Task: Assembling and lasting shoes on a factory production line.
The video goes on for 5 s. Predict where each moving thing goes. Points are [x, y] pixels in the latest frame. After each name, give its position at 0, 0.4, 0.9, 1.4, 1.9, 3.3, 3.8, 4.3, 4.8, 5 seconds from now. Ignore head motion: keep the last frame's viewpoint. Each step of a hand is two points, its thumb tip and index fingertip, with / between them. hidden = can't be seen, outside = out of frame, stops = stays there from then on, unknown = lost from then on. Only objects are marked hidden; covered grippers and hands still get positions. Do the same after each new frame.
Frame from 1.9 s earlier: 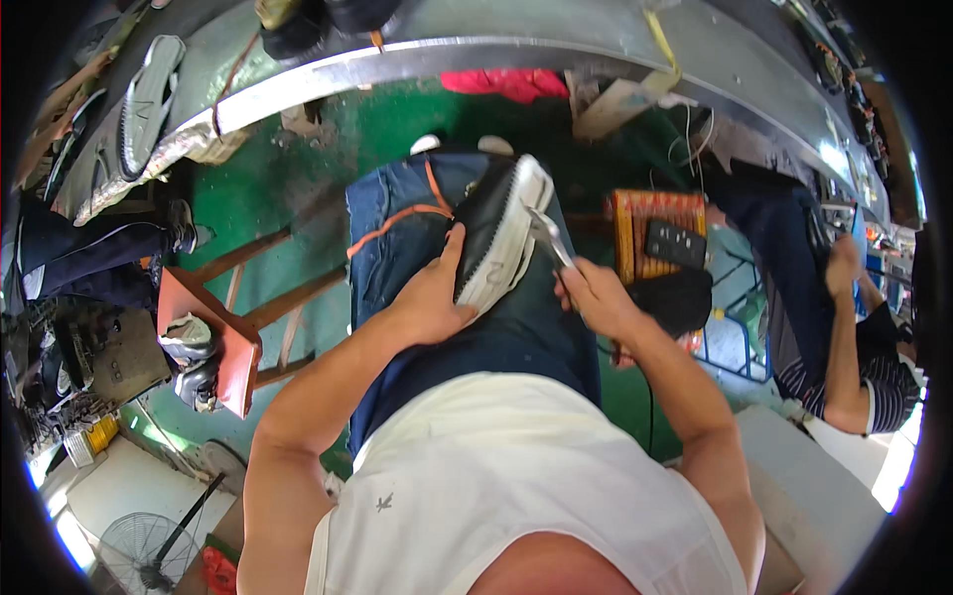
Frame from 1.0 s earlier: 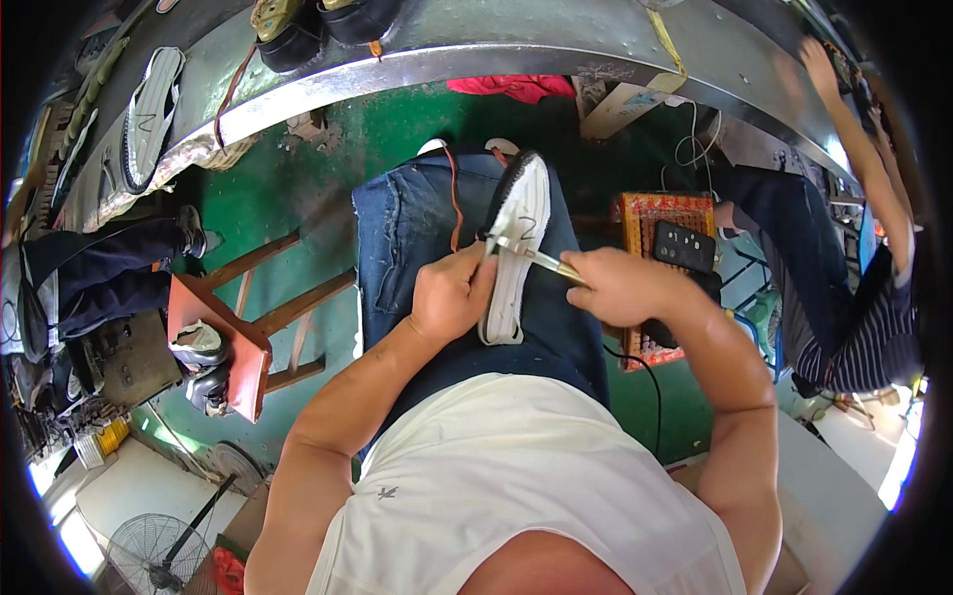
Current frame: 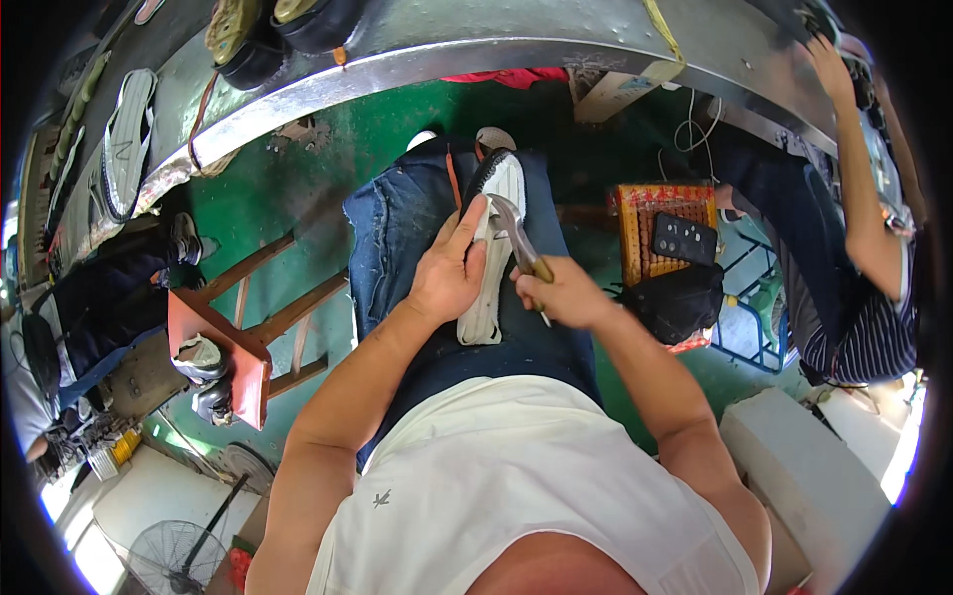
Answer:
metal lasting pliers with yellowish handles: [523, 250] [522, 196] [543, 250] [505, 304] [560, 311] [545, 254] [549, 263] [512, 276] [498, 242] [488, 227]
black shoe on a last with thin orange laces: [488, 245] [488, 247] [483, 252] [479, 254] [497, 250] [157, 96] stops
black shoe on a last with red-orange laces: [127, 143] [127, 143] [127, 143] [127, 143] [127, 143] [113, 192] [87, 302] [454, 257] [451, 253] [447, 252]
left hand: [479, 244]/[473, 197] [478, 245]/[488, 208] [482, 246]/[461, 202] [480, 238]/[472, 205] [494, 302]/[455, 245] [106, 134]/[102, 128] unknown
right hand: [522, 277]/[523, 287] [527, 216]/[542, 238] [551, 290]/[562, 291] [527, 321]/[529, 302] [567, 342]/[576, 341] [554, 259]/[548, 283] [551, 270]/[546, 290] [520, 321]/[511, 303] [500, 279]/[486, 271] [495, 260]/[499, 237]

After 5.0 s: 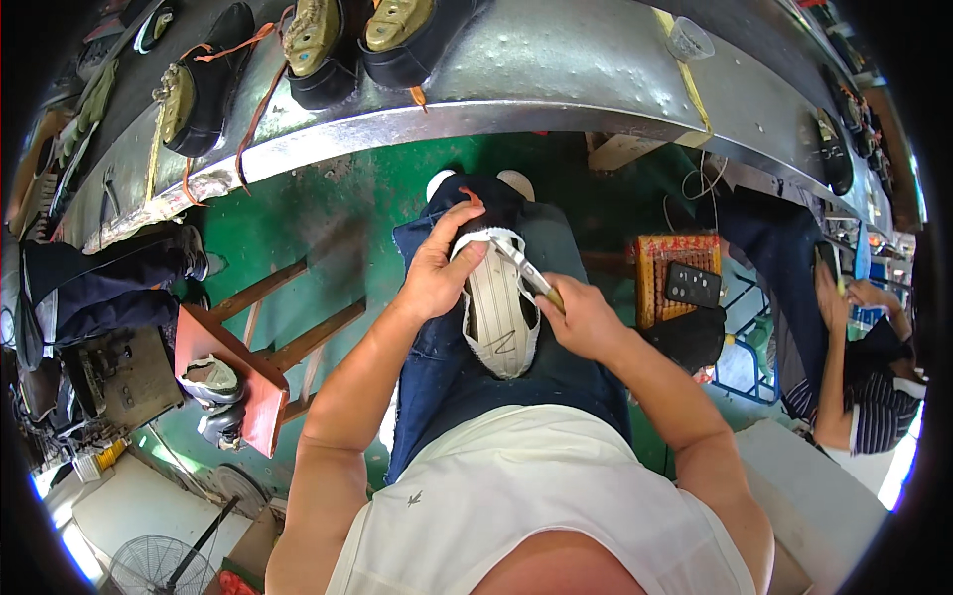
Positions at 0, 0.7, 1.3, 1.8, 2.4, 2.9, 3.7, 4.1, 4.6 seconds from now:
metal lasting pliers with yellowish handles: [533, 275] [556, 271] [575, 330] [549, 330] [565, 274] [561, 281] [558, 291] [566, 299] [611, 309]
black shoe on a last with red-orange laces: [497, 297] [501, 288] [533, 289] [527, 279] [529, 279] [534, 281] [526, 286] [529, 276] [533, 285]
left hand: [482, 247]/[480, 211] [473, 307]/[476, 281] [516, 353]/[491, 285] [484, 271]/[492, 262] [505, 279]/[495, 249] [512, 289]/[513, 248] [505, 316]/[484, 285] [504, 352]/[489, 278] [548, 215]/[519, 167]
right hand: [539, 307]/[542, 285] [526, 311]/[547, 291] [591, 355]/[583, 323] [557, 351]/[559, 336] [586, 299]/[581, 263] [570, 299]/[574, 285] [555, 314]/[567, 317] [569, 326]/[576, 331] [603, 334]/[596, 326]

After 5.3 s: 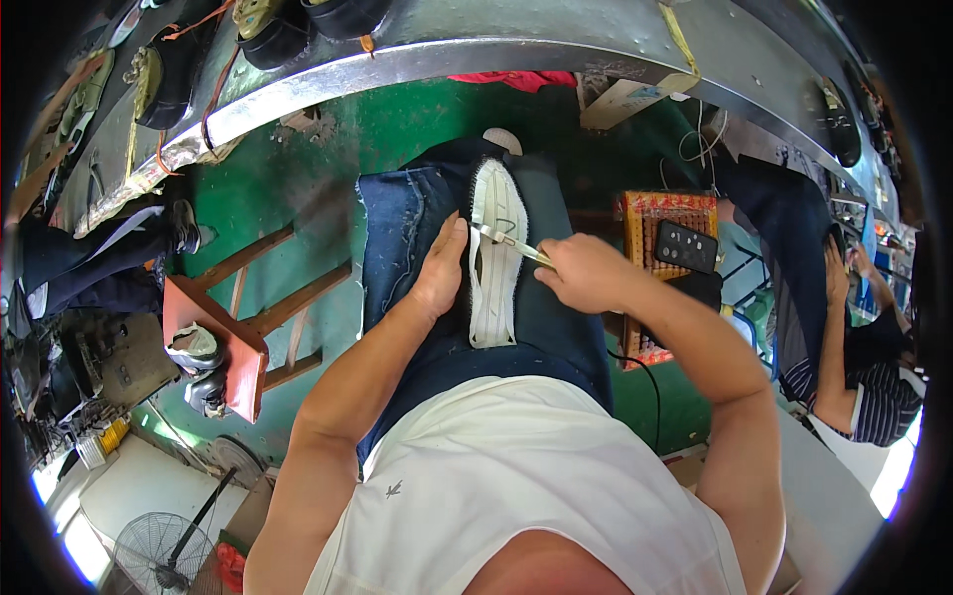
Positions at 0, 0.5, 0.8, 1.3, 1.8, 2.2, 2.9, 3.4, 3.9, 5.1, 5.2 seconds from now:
metal lasting pliers with yellowish handles: [526, 250] [545, 257] [566, 199] [537, 285] [544, 311] [570, 286] [767, 81] stops
black shoe on a last with red-orange laces: [496, 253] [504, 246] [505, 246] [505, 247] [507, 242] [502, 247] [486, 231] [568, 43] outside outside outside
left hand: [453, 221]/[468, 211] [508, 210]/[500, 196] [519, 215]/[502, 202] [526, 221]/[498, 200] [494, 274]/[469, 215] [496, 289]/[454, 219] [427, 174]/[494, 179] outside outside unknown
right hand: [542, 278]/[554, 270] [547, 277]/[540, 289] [569, 237]/[570, 247] [559, 303]/[550, 272] [568, 340]/[567, 321] [578, 319]/[590, 314] [766, 93]/[778, 110] [566, 189]/[634, 56] outside [590, 28]/outside [608, 20]/outside

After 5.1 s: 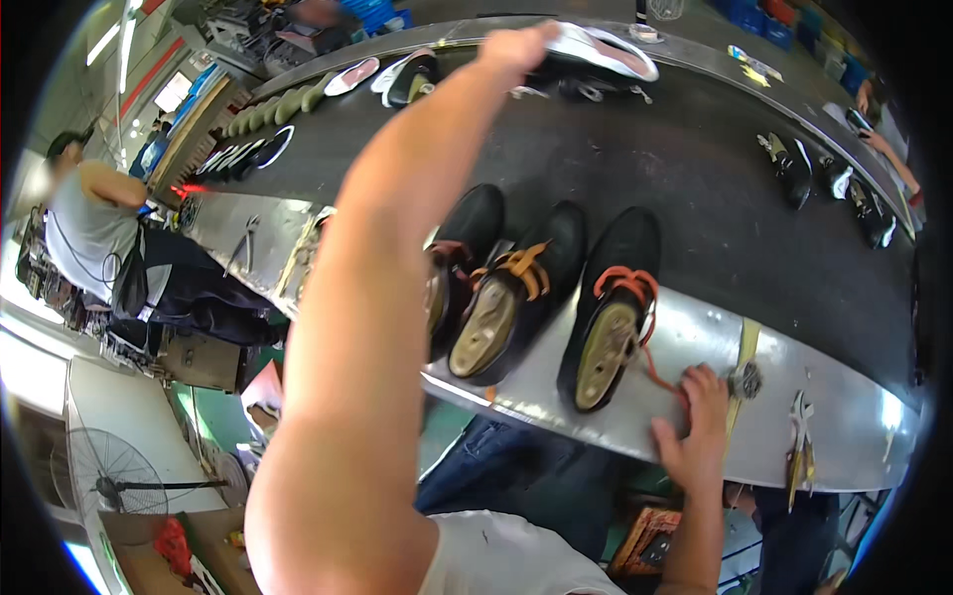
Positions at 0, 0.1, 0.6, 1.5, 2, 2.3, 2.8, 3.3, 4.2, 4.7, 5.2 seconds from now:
black shoe on a last with red-orange laces: [612, 309] [612, 309] [627, 329] [505, 528] [502, 523] [505, 522] [504, 519] [512, 516] [510, 516] [511, 519] [500, 523]
white-edged shoe uppers with pink insoles: [593, 57] [455, 32] [292, 237] [278, 262] stops
left hand: [556, 30]/[532, 49] [406, 32]/[388, 63] [304, 261]/[274, 254] [492, 488]/[503, 496] [495, 527]/[488, 542] [509, 479]/[506, 498] [509, 504]/[513, 513] [467, 492]/[475, 480] [492, 514]/[504, 516] [502, 522]/[509, 522] [464, 520]/[469, 518]
right hand: [657, 420]/[688, 381] [673, 420]/[701, 388] [596, 366]/[640, 327] [561, 524]/[551, 519] [541, 477]/[520, 456] [502, 527]/[534, 494] [516, 539]/[531, 538] [534, 515]/[532, 505] [507, 528]/[505, 524] [507, 530]/[512, 538] [519, 559]/[550, 537]

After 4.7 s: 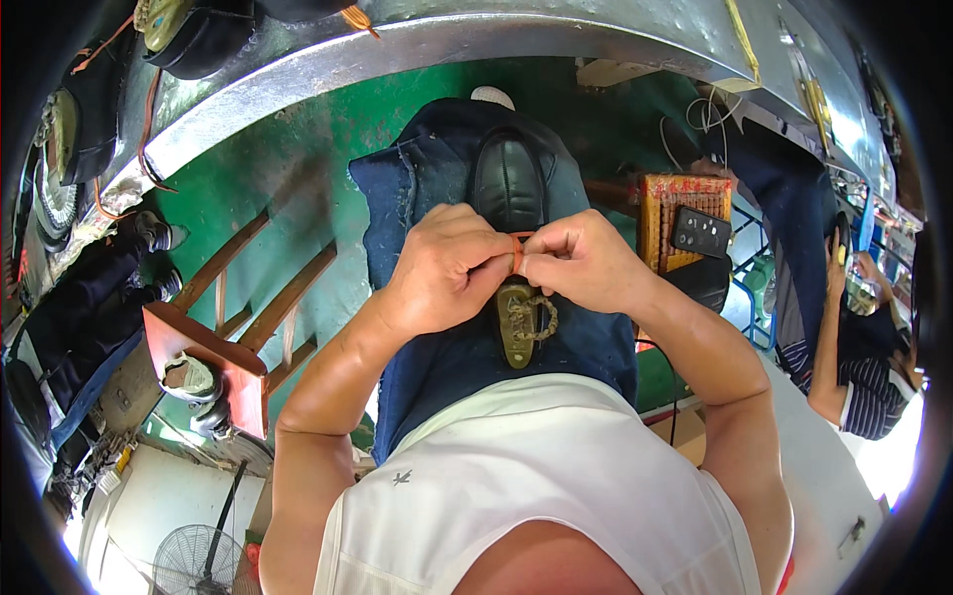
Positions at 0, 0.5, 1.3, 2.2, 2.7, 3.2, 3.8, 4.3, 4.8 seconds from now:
black shoe on a last with yellow-orange laces: [305, 7] [305, 7] [488, 107] [492, 256] [491, 254] [491, 262] [493, 250] [493, 250] [493, 242]
left hand: [502, 261]/[513, 252] [448, 290]/[453, 279] [475, 255]/[399, 62] [447, 314]/[439, 273] [427, 292]/[413, 299] [487, 229]/[497, 233] [417, 253]/[420, 230] [402, 254]/[395, 261] [469, 236]/[480, 222]
right hand: [518, 270]/[529, 279] [554, 307]/[572, 255] unknown

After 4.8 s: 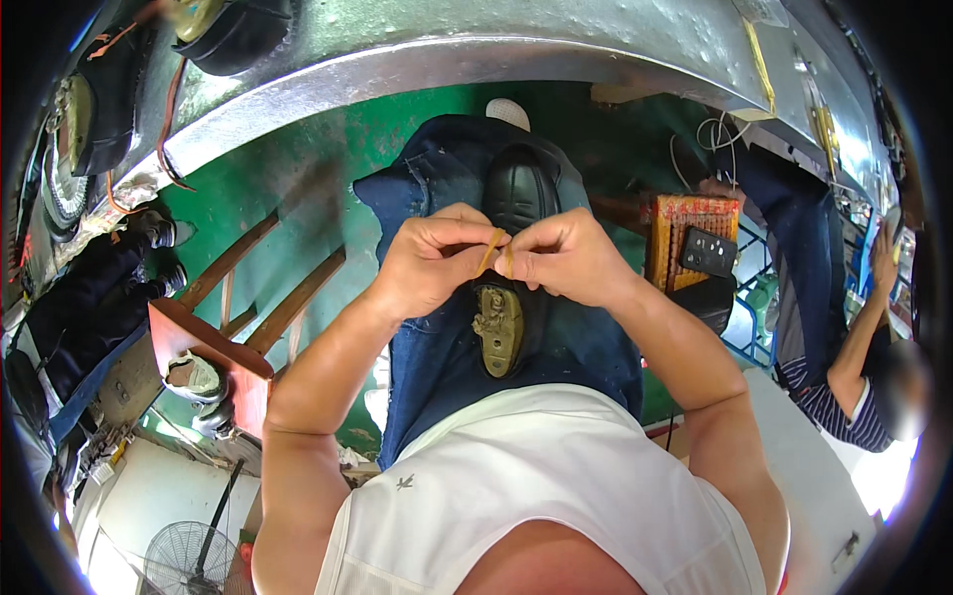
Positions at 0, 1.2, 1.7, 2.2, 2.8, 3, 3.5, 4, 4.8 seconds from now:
black shoe on a last with yellow-orange laces: [511, 260] outside hidden hidden hidden hidden hidden hidden hidden
black shoe on a last with brown laces: [231, 33] [432, 253] [505, 243] [513, 238] [525, 260] [521, 255] [522, 251] stops
left hand: [491, 255]/[502, 242] [447, 363]/[379, 263] [506, 334]/[469, 268] [392, 288]/[392, 273] [544, 282]/[544, 248] [509, 247]/[520, 257] [491, 253]/[495, 239] [452, 252]/[462, 277] [452, 253]/[478, 275]

